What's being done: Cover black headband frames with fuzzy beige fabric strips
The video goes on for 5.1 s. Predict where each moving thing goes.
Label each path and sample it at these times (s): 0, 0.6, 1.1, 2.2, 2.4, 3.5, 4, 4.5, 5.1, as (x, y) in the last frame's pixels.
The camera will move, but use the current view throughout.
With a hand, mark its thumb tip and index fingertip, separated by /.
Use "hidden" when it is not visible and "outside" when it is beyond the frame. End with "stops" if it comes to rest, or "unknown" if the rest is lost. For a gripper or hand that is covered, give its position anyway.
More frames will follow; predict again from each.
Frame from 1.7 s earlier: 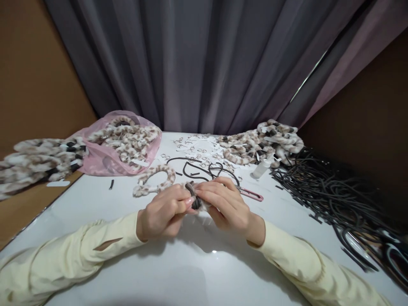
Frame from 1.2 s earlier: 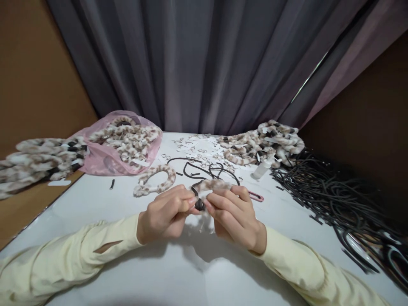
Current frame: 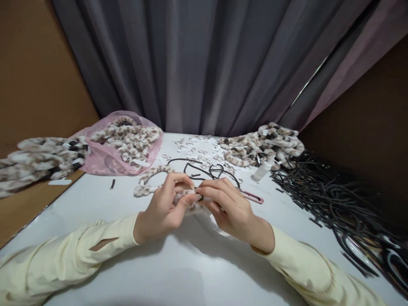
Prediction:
fuzzy beige spotted ring: (196, 207) (201, 199) (188, 199) (200, 201) (193, 214) (194, 193) (197, 201) (195, 203) (196, 205)
black cord strip: (198, 195) (198, 192) (192, 188) (201, 194) (203, 191) (196, 189) (198, 194) (200, 201) (202, 198)
left hand: (193, 193)/(192, 186) (194, 190)/(196, 186) (192, 173)/(187, 182) (196, 188)/(195, 196) (195, 186)/(189, 199) (193, 181)/(191, 189) (193, 199)/(194, 204) (191, 210)/(196, 219) (192, 207)/(198, 215)
right hand: (209, 200)/(197, 195) (203, 199)/(201, 190) (189, 201)/(184, 188) (211, 189)/(208, 199) (206, 185)/(207, 192) (198, 195)/(198, 193) (195, 203)/(197, 201) (197, 215)/(197, 209) (199, 205)/(199, 210)

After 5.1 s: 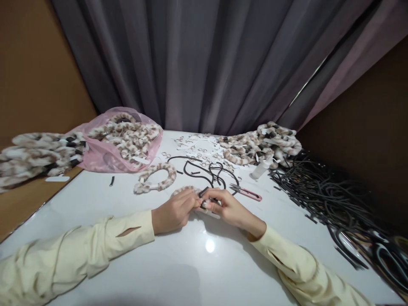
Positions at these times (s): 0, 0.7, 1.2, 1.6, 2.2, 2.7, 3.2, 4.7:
fuzzy beige spotted ring: (198, 202) (199, 202) (196, 193) (190, 202) (193, 202) (198, 231) (197, 234) (200, 196)
black cord strip: (203, 196) (201, 200) (200, 190) (196, 186) (193, 198) (207, 195) (206, 201) (199, 193)
left hand: (194, 204)/(200, 211) (192, 199)/(195, 209) (197, 188)/(193, 193) (197, 184)/(191, 188) (191, 185)/(190, 193) (201, 193)/(196, 200) (203, 199)/(198, 206) (190, 188)/(192, 198)
right hand: (201, 202)/(201, 207) (202, 203)/(201, 206) (214, 194)/(201, 188) (209, 203)/(197, 194) (202, 211)/(199, 220) (213, 187)/(212, 193) (205, 188)/(205, 193) (199, 202)/(201, 215)

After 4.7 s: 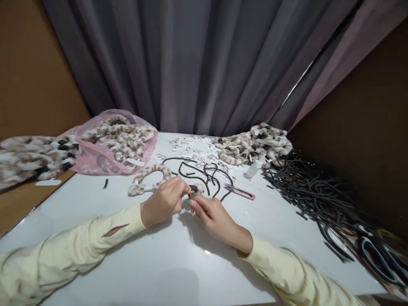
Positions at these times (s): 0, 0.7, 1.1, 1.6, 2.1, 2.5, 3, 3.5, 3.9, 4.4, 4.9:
fuzzy beige spotted ring: (193, 196) (195, 206) (197, 204) (198, 208) (199, 214) (179, 200) (195, 193) (200, 190) (199, 193) (195, 195) (193, 194)
black cord strip: (192, 193) (197, 194) (199, 193) (201, 201) (199, 210) (191, 190) (199, 183) (203, 181) (203, 187) (198, 189) (199, 182)
left hand: (183, 189)/(185, 198) (192, 189)/(192, 196) (194, 190)/(191, 195) (195, 196)/(194, 202) (194, 204)/(203, 209) (190, 183)/(186, 188) (197, 176)/(194, 182) (197, 181)/(199, 184) (197, 192)/(202, 195) (196, 189)/(198, 194) (196, 191)/(196, 190)
right hand: (192, 202)/(194, 215) (207, 190)/(203, 196) (201, 186)/(208, 198) (203, 188)/(210, 200) (194, 196)/(199, 205) (196, 200)/(196, 204) (196, 188)/(196, 203) (203, 190)/(201, 196) (203, 198)/(204, 201) (202, 195)/(202, 194) (199, 187)/(197, 182)

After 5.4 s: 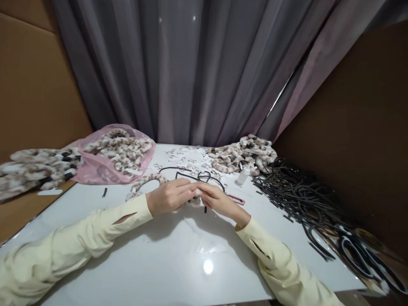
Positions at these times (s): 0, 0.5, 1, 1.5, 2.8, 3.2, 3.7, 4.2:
fuzzy beige spotted ring: (195, 198) (198, 199) (196, 207) (194, 205) stops
left hand: (192, 197)/(193, 203) (211, 172)/(211, 190) (208, 201)/(211, 208) (207, 202)/(209, 199) (201, 198)/(204, 196) (205, 204)/(204, 201) (206, 201)/(206, 196) (206, 208)/(204, 199)
right hand: (197, 191)/(190, 193) (214, 198)/(204, 192) (210, 204)/(203, 189) (205, 207)/(196, 194) (208, 205)/(199, 197) (211, 209)/(201, 200) (210, 202)/(202, 196) (206, 207)/(206, 202)

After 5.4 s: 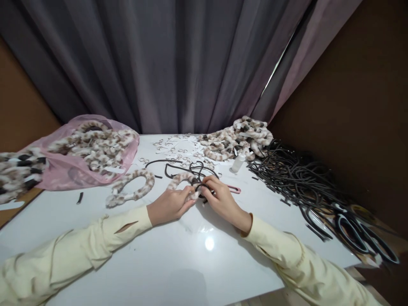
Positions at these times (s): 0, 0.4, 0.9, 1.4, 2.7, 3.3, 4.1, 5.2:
fuzzy beige spotted ring: (184, 184) (187, 185) (183, 183) (182, 167) (175, 192) (173, 194) (172, 192) (187, 180)
black cord strip: (201, 190) (209, 190) (207, 164) (269, 126) (203, 166) (194, 181) (195, 173) (197, 168)
left hand: (195, 201)/(195, 195) (194, 202)/(195, 198) (197, 199)/(192, 192) (198, 164)/(194, 162) (199, 178)/(189, 190) (194, 179)/(190, 188) (195, 172)/(189, 181) (186, 180)/(184, 180)
right hand: (203, 187)/(204, 192) (216, 172)/(216, 169) (224, 162)/(218, 153) (272, 91)/(263, 93) (199, 181)/(202, 168) (198, 181)/(195, 185) (192, 175)/(190, 177) (202, 158)/(192, 163)

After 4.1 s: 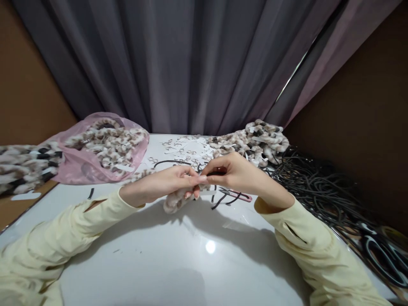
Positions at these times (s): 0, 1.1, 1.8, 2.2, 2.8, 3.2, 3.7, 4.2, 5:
fuzzy beige spotted ring: (182, 196) (199, 186) (200, 188) (187, 190) (184, 188) (191, 184) (198, 185) (201, 190) (183, 185)
black cord strip: (207, 178) (209, 173) (211, 183) (208, 196) (192, 176) (193, 188) (208, 183) (222, 181) (188, 171)
left hand: (208, 177)/(200, 187) (197, 186)/(195, 185) (192, 189)/(203, 187) (191, 170)/(187, 168) (187, 173)/(177, 170) (185, 175)/(184, 175) (189, 183)/(197, 180) (190, 192)/(198, 191) (188, 173)/(179, 169)
right hand: (203, 180)/(201, 182) (216, 163)/(205, 168) (207, 170)/(200, 181) (210, 162)/(201, 158) (188, 180)/(190, 186) (191, 189)/(198, 201) (203, 168)/(204, 178) (204, 161)/(200, 162) (186, 178)/(178, 170)

